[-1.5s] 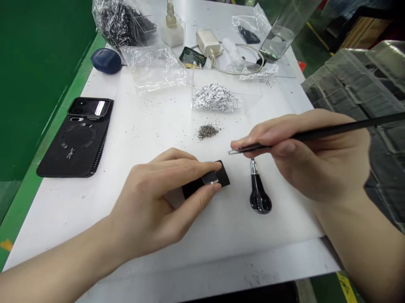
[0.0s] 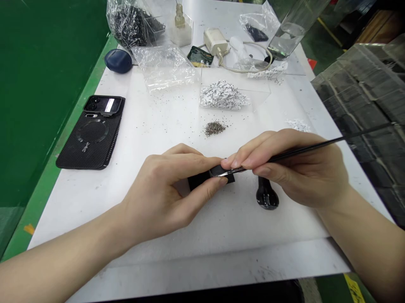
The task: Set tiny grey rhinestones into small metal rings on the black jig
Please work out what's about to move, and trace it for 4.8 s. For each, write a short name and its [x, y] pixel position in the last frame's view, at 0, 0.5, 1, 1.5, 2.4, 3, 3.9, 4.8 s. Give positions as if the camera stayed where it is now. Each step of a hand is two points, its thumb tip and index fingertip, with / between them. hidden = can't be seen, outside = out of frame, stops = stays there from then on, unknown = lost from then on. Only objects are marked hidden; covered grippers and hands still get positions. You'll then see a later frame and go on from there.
black tweezers: [307, 149] [303, 146] [312, 146] [302, 140] [324, 116] [273, 123] [273, 123] [277, 121]
left hand: [221, 179]/[239, 174] [222, 180]/[240, 176] [221, 179]/[240, 178] [221, 179]/[241, 178] [219, 178]/[231, 166] [219, 177]/[231, 167] [221, 177]/[234, 169] [220, 181]/[235, 169]
right hand: [246, 174]/[248, 170] [245, 173]/[248, 165] [245, 173]/[246, 172] [242, 167]/[245, 164] [259, 135]/[261, 134] [230, 133]/[224, 130] [229, 132]/[226, 131] [233, 132]/[230, 131]

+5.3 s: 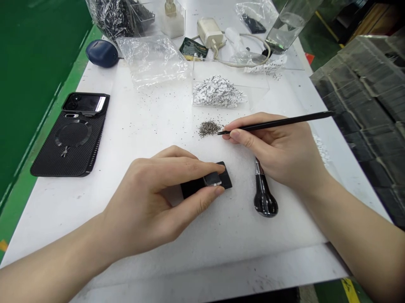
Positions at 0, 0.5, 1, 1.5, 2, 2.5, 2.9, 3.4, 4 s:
black tweezers: [277, 123] [276, 123] [275, 125] [274, 125] [275, 124] [273, 123] [273, 125] [323, 137] [318, 157]
left hand: [216, 187]/[231, 175] [215, 188]/[229, 173] [216, 188]/[229, 173] [216, 187]/[227, 174] [216, 187]/[227, 175] [216, 187]/[228, 175] [217, 188]/[230, 176] [217, 190]/[235, 181] [218, 192]/[237, 189]
right hand: [228, 134]/[225, 132] [228, 132]/[225, 130] [228, 134]/[224, 132] [227, 135]/[225, 131] [227, 134]/[224, 131] [228, 137]/[224, 138] [227, 139]/[223, 137] [251, 161]/[249, 160] [248, 184]/[244, 184]

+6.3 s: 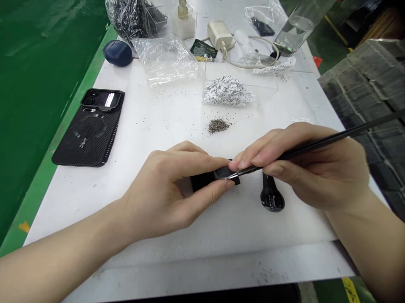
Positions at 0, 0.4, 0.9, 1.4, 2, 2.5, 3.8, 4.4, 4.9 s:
black tweezers: [320, 142] [318, 141] [318, 146] [319, 148] [317, 146] [333, 138] [301, 169] stops
awl with black bulb handle: [270, 189] [270, 189] [270, 189] [270, 189] [270, 189] [270, 189] hidden [256, 172] [258, 181]
left hand: [228, 185]/[243, 178] [230, 184]/[246, 179] [230, 183]/[247, 178] [231, 184]/[251, 178] [231, 183]/[251, 179] [231, 183]/[245, 175] [233, 188]/[243, 176] [233, 189]/[244, 188] [230, 187]/[247, 184]
right hand: [255, 173]/[257, 166] [254, 173]/[258, 163] [253, 174]/[257, 164] [251, 176]/[256, 167] [251, 177]/[259, 168] [266, 168]/[271, 158] unknown

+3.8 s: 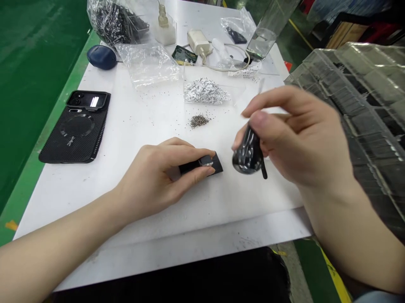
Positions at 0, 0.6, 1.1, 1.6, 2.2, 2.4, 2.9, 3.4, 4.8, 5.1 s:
awl with black bulb handle: hidden [221, 151] [223, 157] [247, 170] [237, 172] stops
small silvery-white piece: [208, 164] hidden hidden hidden [206, 152] [211, 155] [208, 129] [203, 57] hidden hidden
small silvery-white piece: hidden hidden hidden hidden hidden hidden hidden [265, 117] [225, 163] [217, 165]
left hand: [210, 170]/[218, 160] [210, 170]/[220, 169] [207, 169]/[221, 166] unknown

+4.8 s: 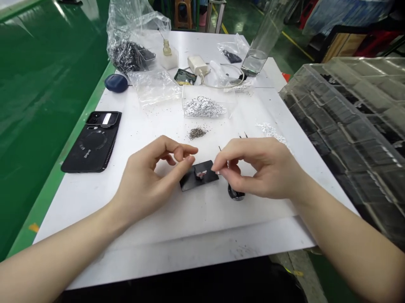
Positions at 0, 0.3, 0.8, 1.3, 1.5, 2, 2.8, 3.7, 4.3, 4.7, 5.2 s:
black tweezers: [246, 150] [246, 150] [246, 150] [246, 150] [246, 150] [348, 126] [233, 132] [233, 129] [235, 129] stops
small silvery-white piece: [217, 172] [211, 173] [201, 175] [203, 173] [203, 174] [203, 175] [206, 178] stops
left hand: [194, 158]/[182, 163] [199, 162]/[207, 163] [207, 185]/[212, 182] [207, 177]/[215, 170] [207, 179]/[216, 172] [207, 179]/[216, 172] [205, 180]/[214, 171] [205, 182]/[215, 172] [205, 181]/[214, 172] [206, 181]/[217, 174] [205, 181]/[218, 172]
right hand: [221, 172]/[215, 180] [213, 175]/[204, 189] [207, 173]/[206, 176] [235, 144]/[248, 133] [243, 153]/[250, 142] [304, 90]/[295, 80] [207, 136]/[198, 131] [207, 138]/[204, 132] stops

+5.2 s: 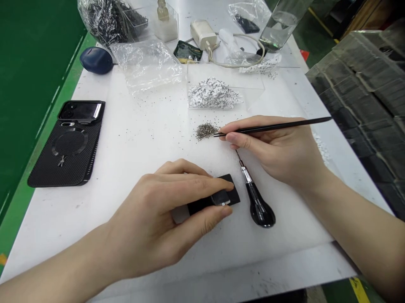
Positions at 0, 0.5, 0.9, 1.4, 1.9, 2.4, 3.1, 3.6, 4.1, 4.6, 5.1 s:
black tweezers: [273, 127] [320, 152] [319, 166] [315, 166] [313, 164] [316, 166] [311, 162] [305, 161] [305, 155] [299, 166] [314, 175]
small silvery-white piece: [225, 204] [218, 190] [217, 191] [218, 191] [219, 191] [217, 191] [218, 189] [218, 190] [217, 191] [218, 187] [217, 185]
left hand: [225, 206]/[244, 195] [218, 196]/[238, 182] [217, 197]/[240, 188] [219, 197]/[241, 189] [221, 196]/[239, 188] [222, 197]/[244, 190] [222, 197]/[239, 194] [222, 197]/[241, 193] [222, 198]/[241, 195] [220, 195]/[233, 184] [217, 191]/[228, 183]
right hand: [223, 137]/[221, 132] [245, 173]/[248, 170] [244, 194]/[242, 195] [246, 198]/[244, 195] [248, 195]/[250, 196] [253, 197]/[253, 200] [243, 191]/[244, 186] [242, 190]/[246, 187] [243, 188]/[250, 184] [256, 215]/[251, 219] [259, 227]/[251, 226]

